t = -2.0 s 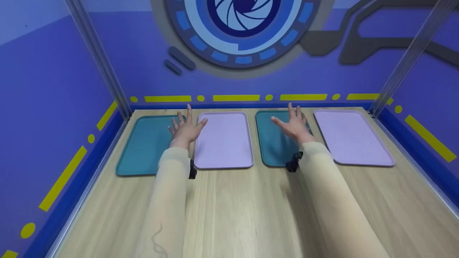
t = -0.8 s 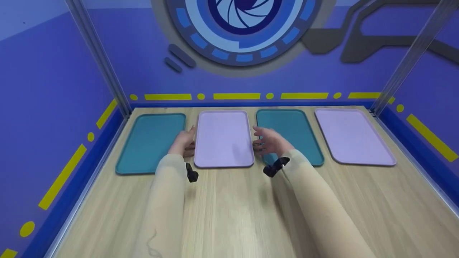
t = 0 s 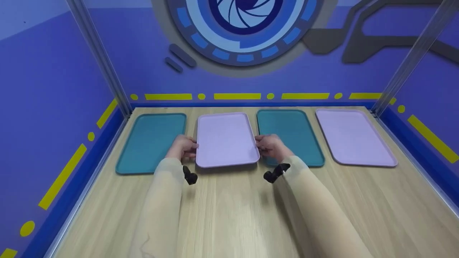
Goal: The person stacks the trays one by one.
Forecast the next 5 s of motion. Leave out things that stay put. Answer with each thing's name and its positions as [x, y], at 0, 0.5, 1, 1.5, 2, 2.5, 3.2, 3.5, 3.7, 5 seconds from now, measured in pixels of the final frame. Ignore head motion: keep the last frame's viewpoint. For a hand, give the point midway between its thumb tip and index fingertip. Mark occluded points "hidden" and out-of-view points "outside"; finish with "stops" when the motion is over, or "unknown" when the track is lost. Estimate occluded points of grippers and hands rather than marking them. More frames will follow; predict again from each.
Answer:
lilac plastic tray: [227, 139] [225, 143] [225, 154] [224, 161] stops
left hand: [201, 147] [199, 151] [197, 160] [196, 168] [196, 169] [197, 170] [198, 170] [207, 154] [221, 146] [267, 147]
right hand: [256, 145] [257, 150] [259, 163] [257, 172] [258, 172] [257, 172] [263, 168] [275, 161] [283, 153] [320, 144]

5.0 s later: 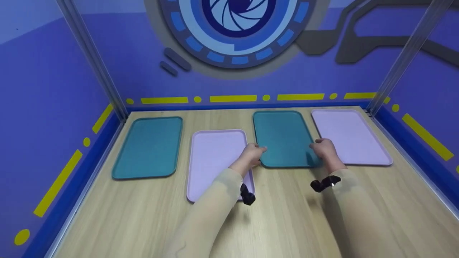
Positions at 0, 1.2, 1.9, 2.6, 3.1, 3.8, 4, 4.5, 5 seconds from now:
teal plastic tray: [285, 138] [285, 140] [269, 141] [241, 149] [225, 156] [220, 162] stops
left hand: [264, 149] [258, 152] [241, 154] [211, 165] [195, 172] [190, 177] stops
right hand: [316, 145] [318, 150] [303, 150] [277, 159] [261, 166] [255, 172] stops

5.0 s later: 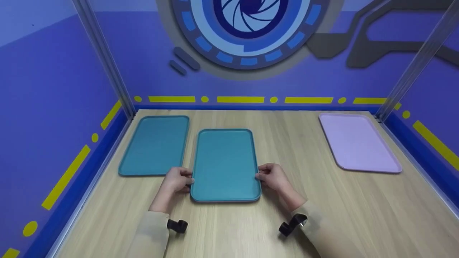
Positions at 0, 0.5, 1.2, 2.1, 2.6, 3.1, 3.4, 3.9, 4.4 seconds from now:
teal plastic tray: [156, 145] [156, 145] [156, 145] [156, 145] [156, 147] [153, 153] [154, 154] [154, 152] [172, 149]
left hand: [196, 178] [194, 176] [146, 156] [125, 163] [124, 165] [119, 167] [124, 169] [127, 168] [145, 162]
right hand: [260, 175] [260, 169] [225, 157] [185, 161] [183, 162] [186, 164] [188, 166] [191, 163] [210, 161]

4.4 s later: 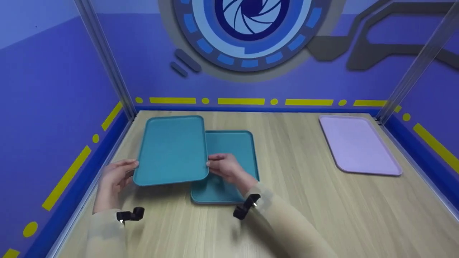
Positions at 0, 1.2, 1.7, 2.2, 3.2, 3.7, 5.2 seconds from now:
teal plastic tray: [173, 150] [221, 161] [226, 164] stops
lilac plastic tray: [359, 145] [359, 145] [359, 145] [359, 145] [359, 145] [359, 145] [348, 150]
left hand: [145, 163] [191, 175] [195, 178] [196, 179] [196, 176] stops
right hand: [210, 162] [258, 179] [262, 181] [263, 183] [263, 182] [295, 164] [322, 167]

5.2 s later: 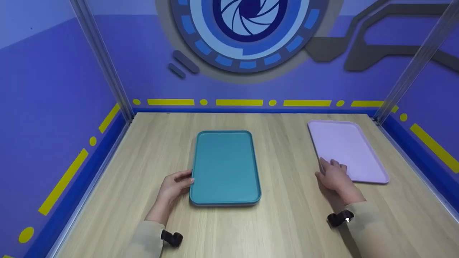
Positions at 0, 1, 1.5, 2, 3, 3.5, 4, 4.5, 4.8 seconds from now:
lilac plastic tray: [346, 150] [316, 164] [315, 164] [315, 164] [315, 164] [315, 165] [316, 167] [315, 164] [308, 159]
left hand: [196, 178] [196, 178] [195, 177] [207, 165] [286, 171] [287, 173] [288, 177] [286, 176] [279, 171]
right hand: [321, 168] [291, 187] [292, 187] [314, 171] unknown

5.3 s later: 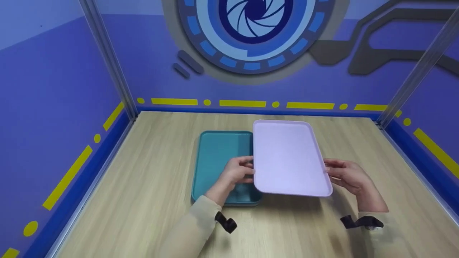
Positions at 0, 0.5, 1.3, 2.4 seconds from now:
lilac plastic tray: [288, 156] [258, 155] [230, 160] [228, 164]
left hand: [258, 167] [227, 166] [200, 170] [198, 175]
right hand: [322, 167] [293, 165] [264, 170] [262, 173]

